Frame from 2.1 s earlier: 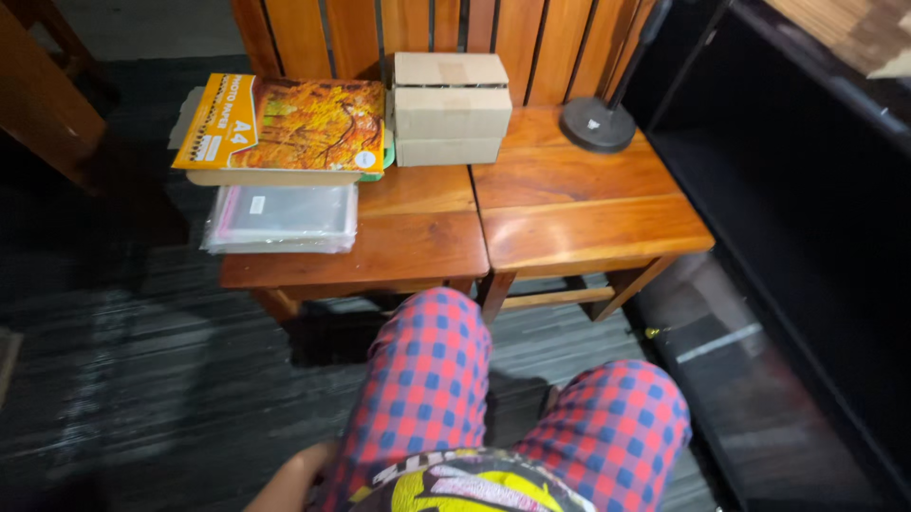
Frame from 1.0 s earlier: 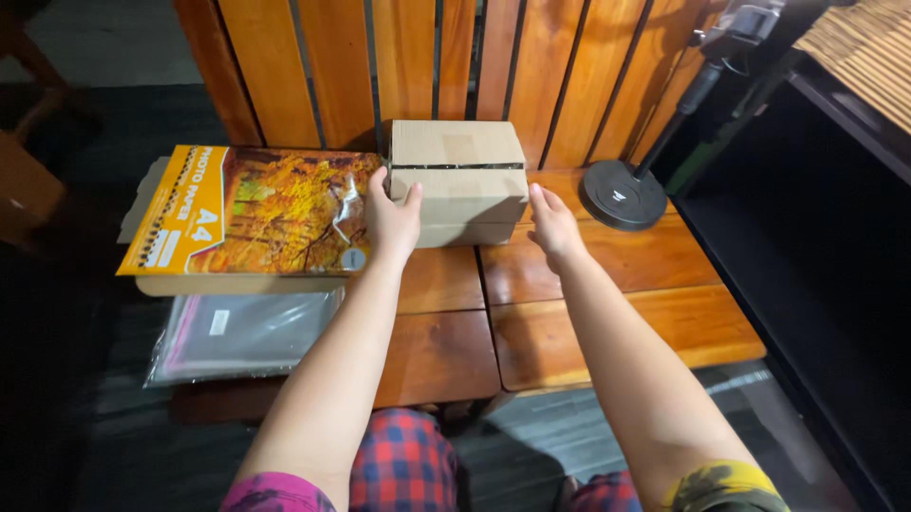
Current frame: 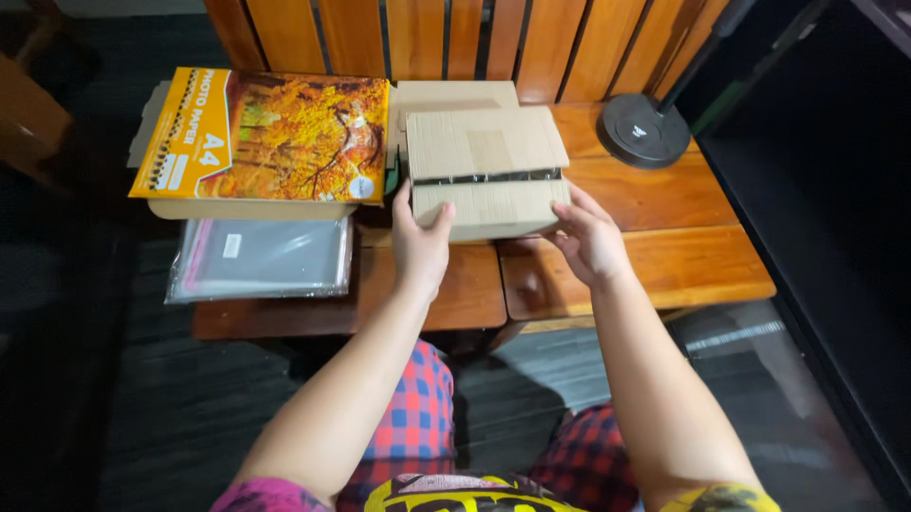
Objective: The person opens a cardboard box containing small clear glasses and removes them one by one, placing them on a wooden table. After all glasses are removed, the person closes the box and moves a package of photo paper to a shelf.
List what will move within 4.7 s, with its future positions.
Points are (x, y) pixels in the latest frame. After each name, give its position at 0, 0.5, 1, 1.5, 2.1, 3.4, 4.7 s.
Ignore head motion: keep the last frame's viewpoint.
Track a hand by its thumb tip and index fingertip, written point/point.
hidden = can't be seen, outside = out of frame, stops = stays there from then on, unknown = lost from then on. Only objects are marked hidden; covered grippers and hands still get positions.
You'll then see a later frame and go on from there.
cardboard box with dividers: (487, 174) (494, 248) (494, 258) (491, 244) stops
left hand: (448, 202)/(406, 182) (459, 281)/(417, 256) (459, 297)/(416, 272) (462, 179)/(443, 166) (465, 171)/(443, 187) (429, 307)/(424, 287) (432, 312)/(433, 293)
right hand: (550, 204)/(553, 176) (560, 278)/(561, 254) (557, 285)/(565, 261) (565, 288)/(583, 272) (566, 293)/(583, 276) (582, 295)/(582, 289) (578, 298)/(577, 294)

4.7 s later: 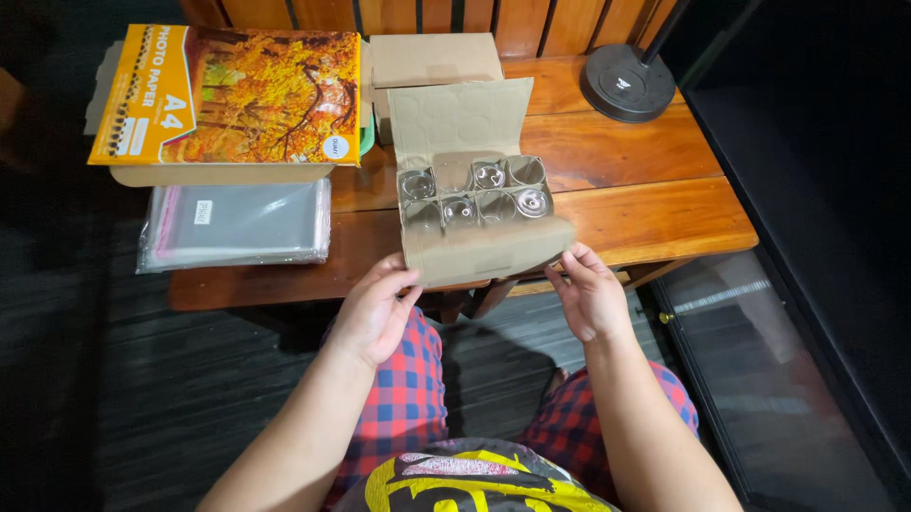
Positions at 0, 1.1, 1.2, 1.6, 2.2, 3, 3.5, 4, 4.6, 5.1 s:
cardboard box with dividers: (475, 202) (479, 219) stops
small clear glass: hidden (543, 239) (543, 239) (543, 239) (543, 239) (541, 237) (541, 237) (542, 238) (583, 215) (662, 193)
left hand: (417, 270)/(417, 252) (505, 395)/(490, 358) (505, 378)/(486, 330) (486, 387)/(477, 355) (510, 272)/(513, 259) (531, 252)/(523, 228) (532, 256)/(523, 229) (530, 255)/(525, 227) (573, 237)/(575, 191) (651, 213)/(646, 181)
right hand: (565, 253)/(563, 249) (533, 341)/(541, 325) (532, 340)/(535, 320) (545, 325)/(551, 318) (567, 262)/(578, 227) (548, 256)/(556, 220) (553, 261)/(550, 219) (548, 260)/(553, 219) (583, 240)/(599, 195) (646, 218)/(692, 173)

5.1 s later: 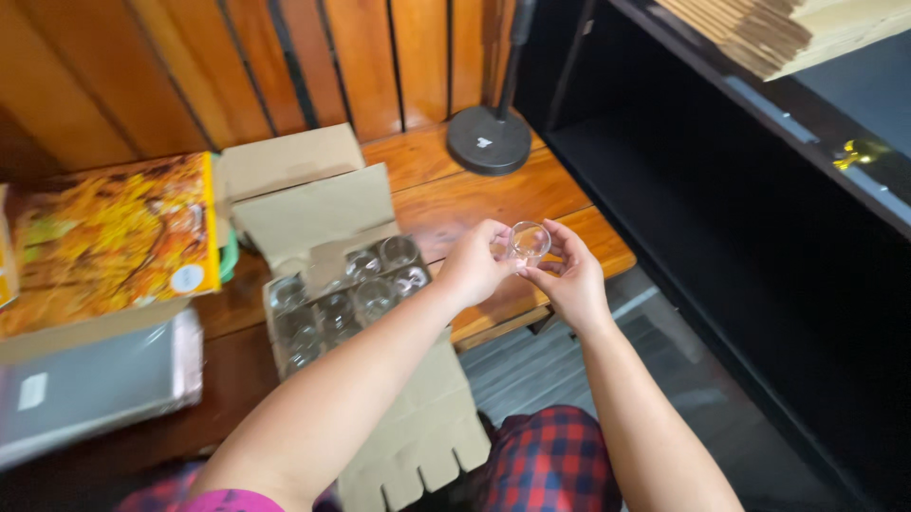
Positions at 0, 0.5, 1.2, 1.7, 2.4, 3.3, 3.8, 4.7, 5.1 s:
small clear glass: (527, 245) (553, 183) (543, 163) stops
left hand: (523, 264)/(513, 234) (556, 205)/(542, 186) (545, 179)/(531, 171) (521, 176)/(511, 168) (380, 339)/(375, 320) (375, 338)/(366, 316) (376, 338)/(367, 316) (377, 338)/(371, 317) (362, 332)/(373, 314)
right hand: (517, 272)/(547, 221) (548, 200)/(569, 176) (539, 175)/(559, 153) (554, 186)/(572, 172) (424, 323)/(426, 289) (391, 351)/(390, 306) (389, 352)/(391, 307) stops

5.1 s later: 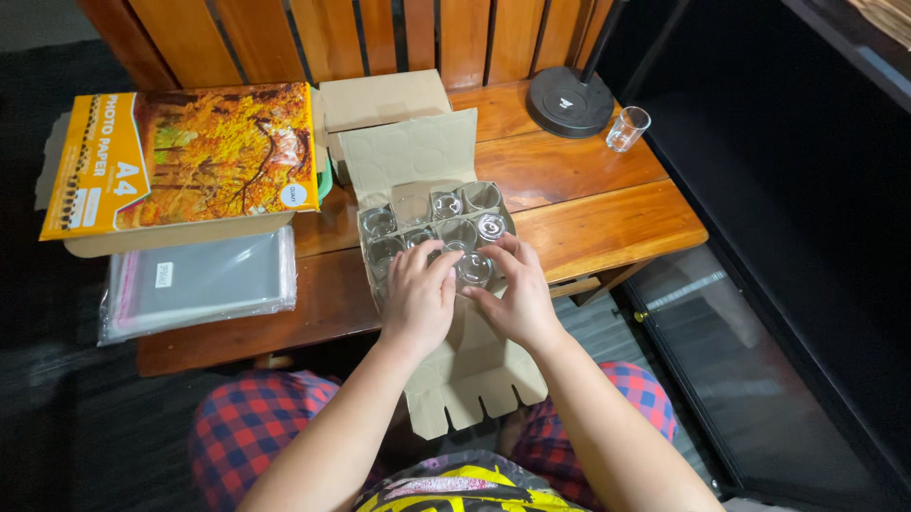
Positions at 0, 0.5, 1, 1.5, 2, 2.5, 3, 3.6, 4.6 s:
small clear glass: (473, 269) (497, 244) (520, 234) (552, 211) (595, 169) (602, 145) (600, 136) stops
left hand: (449, 269)/(459, 254) (474, 244)/(461, 228) (513, 227)/(502, 235) (567, 226)/(535, 192) (598, 192)/(585, 156) (600, 161)/(590, 142) (600, 149)/(587, 132) (604, 153)/(595, 148) (435, 259)/(428, 232)
right hand: (467, 293)/(481, 253) (489, 263)/(513, 224) (510, 261)/(550, 218) (547, 242)/(580, 206) (586, 190)/(613, 168) (595, 161)/(615, 145) (597, 150)/(614, 139) (594, 154)/(612, 143) (501, 233)/(510, 217)

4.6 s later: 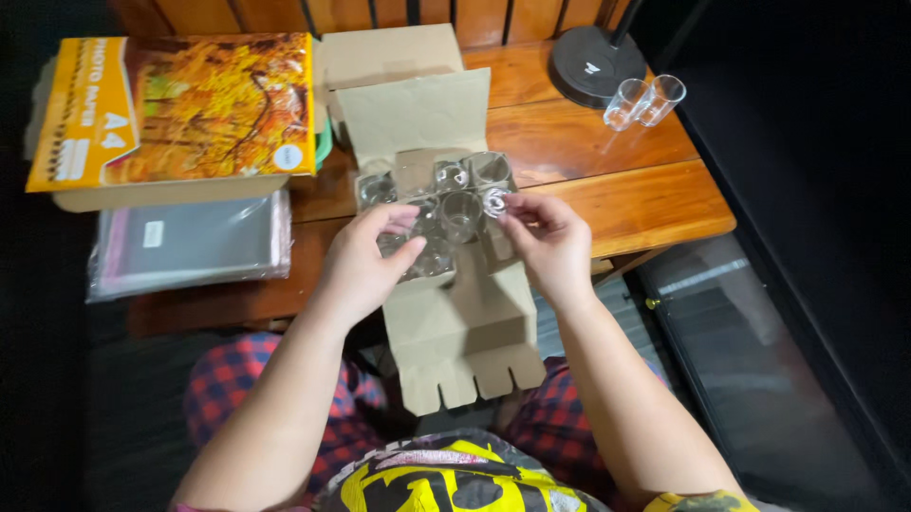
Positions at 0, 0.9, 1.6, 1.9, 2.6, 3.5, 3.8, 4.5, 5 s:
small clear glass: (433, 256) (430, 252) (428, 251) (428, 246) (442, 231) (555, 172) (589, 139) (590, 106) (592, 104)
left hand: (422, 243)/(416, 212) (415, 272)/(414, 238) (418, 273)/(415, 237) (421, 269)/(415, 230) (440, 255)/(428, 208) (550, 194)/(550, 141) (587, 160)/(583, 121) (598, 121)/(585, 98) (602, 117)/(587, 95)
right hand: (498, 218)/(509, 200) (457, 266)/(444, 233) (451, 270)/(447, 232) (441, 272)/(449, 224) (439, 261)/(459, 205) (547, 196)/(581, 163) (581, 155)/(615, 126) (590, 120)/(614, 106) (593, 116)/(614, 107)

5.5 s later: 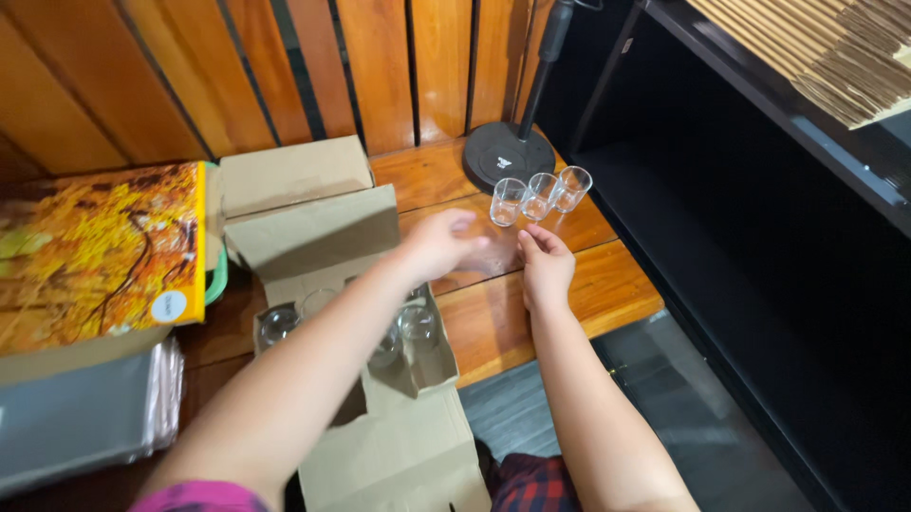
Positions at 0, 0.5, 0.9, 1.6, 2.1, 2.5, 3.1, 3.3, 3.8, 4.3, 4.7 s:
small clear glass: hidden (285, 427) (285, 427) (283, 420) (278, 419) (292, 402) (347, 370) (363, 365) (410, 335) (468, 265) (478, 219)
left hand: (486, 243)/(474, 217) (286, 405)/(284, 365) (266, 456)/(260, 422) (276, 446)/(267, 404) (270, 435)/(260, 402) (302, 417)/(285, 376) (350, 385)/(343, 364) (366, 377)/(354, 362) (429, 371)/(395, 319) (471, 289)/(450, 257) (480, 244)/(461, 215)
right hand: (520, 231)/(528, 226) (407, 320)/(413, 309) (324, 422)/(317, 395) (298, 444)/(298, 395) (283, 454)/(289, 398) (304, 435)/(317, 372) (364, 393)/(383, 341) (372, 393)/(392, 341) (414, 368)/(443, 326) (468, 287)/(492, 261) (474, 241)/(495, 226)

